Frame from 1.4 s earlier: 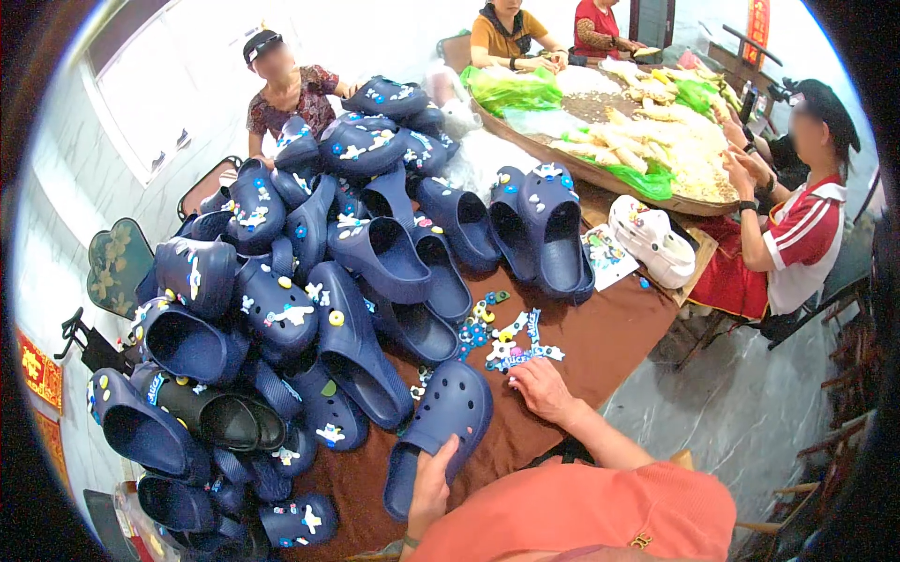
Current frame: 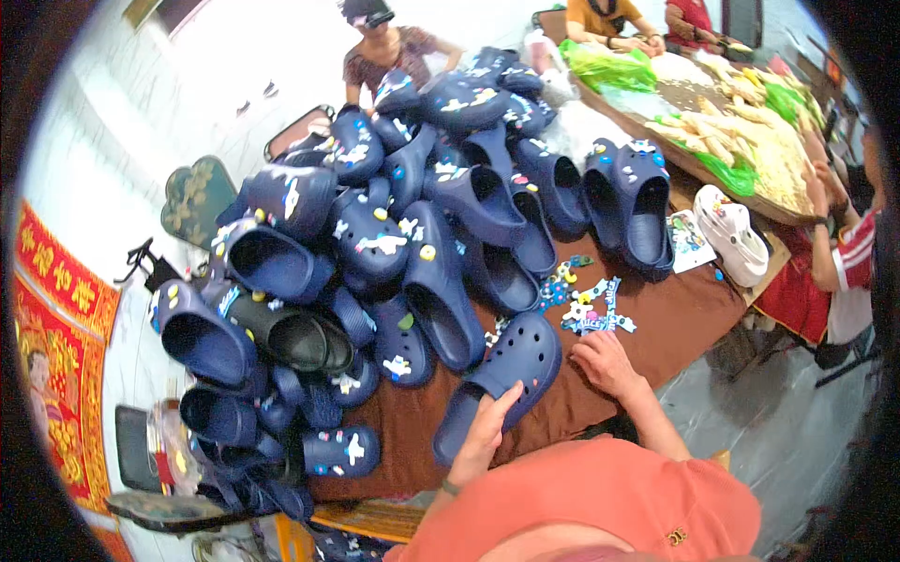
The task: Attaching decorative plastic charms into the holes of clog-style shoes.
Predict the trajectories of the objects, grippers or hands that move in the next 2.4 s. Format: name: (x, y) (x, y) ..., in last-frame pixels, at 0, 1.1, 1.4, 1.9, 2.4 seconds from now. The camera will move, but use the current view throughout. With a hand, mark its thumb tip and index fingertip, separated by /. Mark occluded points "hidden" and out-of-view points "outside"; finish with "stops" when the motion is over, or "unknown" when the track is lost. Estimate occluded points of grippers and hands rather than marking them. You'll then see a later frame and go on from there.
right hand: (576, 359)/(577, 352) (592, 347)/(589, 338) (579, 359)/(581, 352) (541, 317)/(550, 282) (556, 325)/(546, 297)

